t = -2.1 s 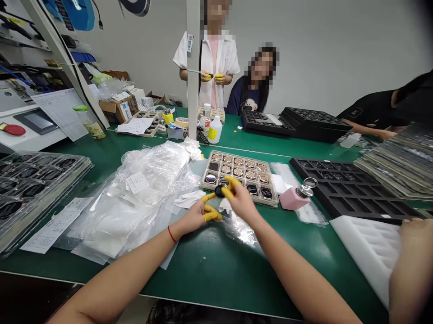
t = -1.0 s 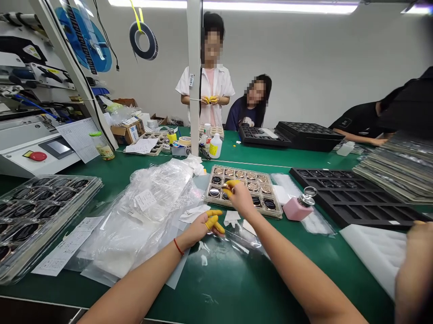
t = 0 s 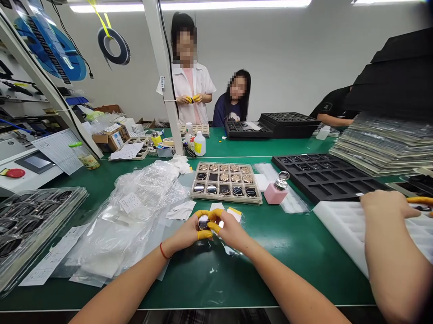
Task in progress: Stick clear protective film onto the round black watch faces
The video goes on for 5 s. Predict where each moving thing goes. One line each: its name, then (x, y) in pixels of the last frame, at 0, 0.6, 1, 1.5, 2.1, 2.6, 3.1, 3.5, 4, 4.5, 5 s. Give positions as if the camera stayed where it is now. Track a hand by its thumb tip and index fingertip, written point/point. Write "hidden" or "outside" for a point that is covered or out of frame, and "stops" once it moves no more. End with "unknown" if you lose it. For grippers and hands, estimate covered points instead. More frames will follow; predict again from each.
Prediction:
round black watch face: (204, 222) (206, 221) (207, 219) (207, 215) (209, 218) (210, 220) (211, 222) (209, 220) (205, 215) stops
small white wipe: (217, 206) (213, 209) (250, 185) (278, 183) (279, 183) (221, 213) (212, 221) (212, 220) (217, 220) (211, 222) (215, 224)
left hand: (214, 234)/(214, 216) (213, 232)/(214, 218) (214, 229)/(211, 216) (213, 226)/(211, 214) (215, 228)/(213, 216) (217, 231)/(214, 217) (217, 232)/(216, 219) (217, 230)/(215, 216) (213, 225)/(210, 211) (214, 223)/(208, 210) (213, 221)/(206, 209)
right hand: (214, 221)/(211, 219) (213, 212)/(214, 210) (250, 180)/(249, 181) (277, 182)/(278, 183) (282, 185)/(279, 183) (230, 207)/(223, 207) (216, 224)/(208, 222) (217, 222)/(209, 220) (222, 219)/(211, 217) (216, 225)/(208, 222) (219, 226)/(213, 225)

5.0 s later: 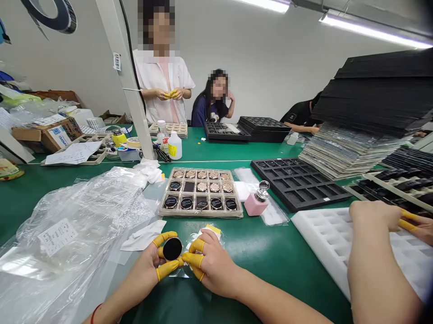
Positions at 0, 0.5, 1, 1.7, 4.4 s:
round black watch face: (173, 249) (173, 250) (169, 245) (150, 229) hidden
small white wipe: (187, 257) (192, 250) (191, 255) (195, 245) (195, 245)
blank clear backing sheet: (186, 295) (186, 295) (186, 295) (172, 259) hidden
left hand: (182, 259)/(177, 235) (183, 260)/(178, 236) (179, 255)/(172, 232) (163, 232)/(150, 215) unknown
right hand: (192, 262)/(183, 262) (193, 253)/(188, 244) (184, 286)/(184, 254) outside/(189, 318) (108, 255)/(97, 252)

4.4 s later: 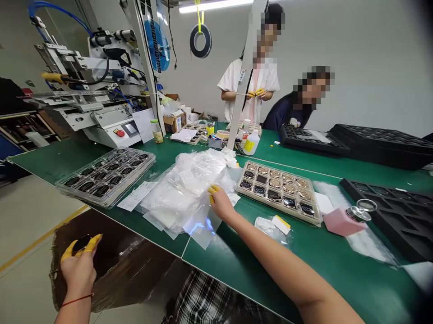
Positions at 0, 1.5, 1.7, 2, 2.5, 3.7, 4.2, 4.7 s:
round black watch face: (81, 244) (172, 166) (168, 155) (161, 138) (147, 134) hidden (261, 228) (256, 218)
clear sheet of printed protective films: hidden hidden hidden (174, 160) (180, 180) (257, 217) (276, 258) (298, 259)
left hand: (105, 237)/(89, 238) (187, 169)/(182, 166) unknown
right hand: (212, 196)/(206, 192) (211, 217)/(212, 198) (212, 215)/(212, 198) (215, 215)/(212, 201) (205, 202)/(197, 204) (274, 210)/(267, 205) (294, 240)/(288, 235) (285, 211)/(274, 200)

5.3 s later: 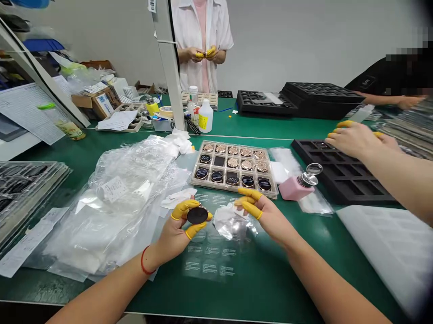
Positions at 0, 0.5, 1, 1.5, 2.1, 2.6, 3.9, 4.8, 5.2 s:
round black watch face: (197, 215) (195, 206) (196, 204) (209, 223) (208, 224) (208, 223) (208, 222) (209, 219) (218, 154)
clear sheet of printed protective films: (211, 250) (210, 260) (216, 256) (199, 279) stops
left hand: (201, 223)/(197, 207) (204, 215)/(197, 194) (205, 211)/(201, 197) (215, 234)/(213, 212) (215, 234)/(214, 214) (216, 234)/(214, 213) (216, 234)/(215, 212) (213, 231)/(214, 206) (207, 220)/(205, 199)
right hand: (241, 202)/(237, 191) (235, 213)/(232, 203) (236, 212)/(237, 211) (216, 213)/(220, 218) (210, 216)/(211, 218) (210, 216)/(212, 219) (221, 211)/(213, 208) (237, 205)/(236, 199) (218, 155)/(217, 152)

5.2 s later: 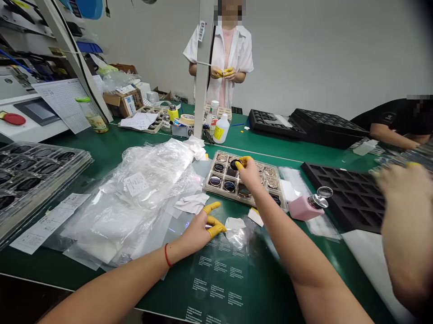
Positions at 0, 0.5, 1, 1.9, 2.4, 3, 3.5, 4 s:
round black watch face: (245, 176) (245, 176) (245, 175) (245, 175) (217, 221) (227, 233) (229, 236) (229, 238)
left hand: (224, 226)/(221, 205) (226, 226)/(224, 210) (228, 225)/(227, 216) (229, 227)/(228, 217) (229, 229)/(227, 211) (231, 248)/(235, 220) (232, 250)/(237, 232) (231, 251)/(233, 221)
right hand: (235, 165)/(234, 163) (251, 194)/(249, 190) (245, 176)/(249, 173) (244, 177)/(248, 175) (226, 224)/(220, 224) (229, 232)/(225, 228) (229, 238)/(223, 228) (228, 240)/(219, 235)

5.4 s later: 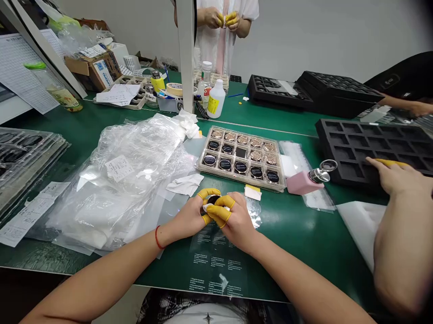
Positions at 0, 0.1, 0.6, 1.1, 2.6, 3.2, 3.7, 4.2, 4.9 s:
round black watch face: (212, 202) (211, 203) (214, 201) (207, 192) (220, 211) (220, 211) (220, 212) (219, 209) (217, 211)
small white wipe: (208, 208) (211, 198) (233, 190) (229, 196) (230, 191) stops
clear sheet of printed protective films: (218, 255) (218, 255) (218, 255) (227, 246) (217, 270) stops
small white card with yellow edge: (252, 192) (252, 192) (252, 192) (252, 192) (252, 192) (252, 192) (252, 192) (253, 192) (222, 205)
left hand: (218, 214)/(220, 195) (219, 215)/(221, 197) (221, 212)/(217, 192) (214, 198)/(213, 186) (226, 224)/(227, 201) stops
right hand: (215, 209)/(206, 208) (215, 205)/(208, 203) (238, 190)/(235, 184) (236, 204)/(230, 193) (228, 207)/(227, 208) (228, 207)/(228, 209) (228, 206)/(227, 209) (254, 195)/(254, 192) (225, 210)/(219, 206)

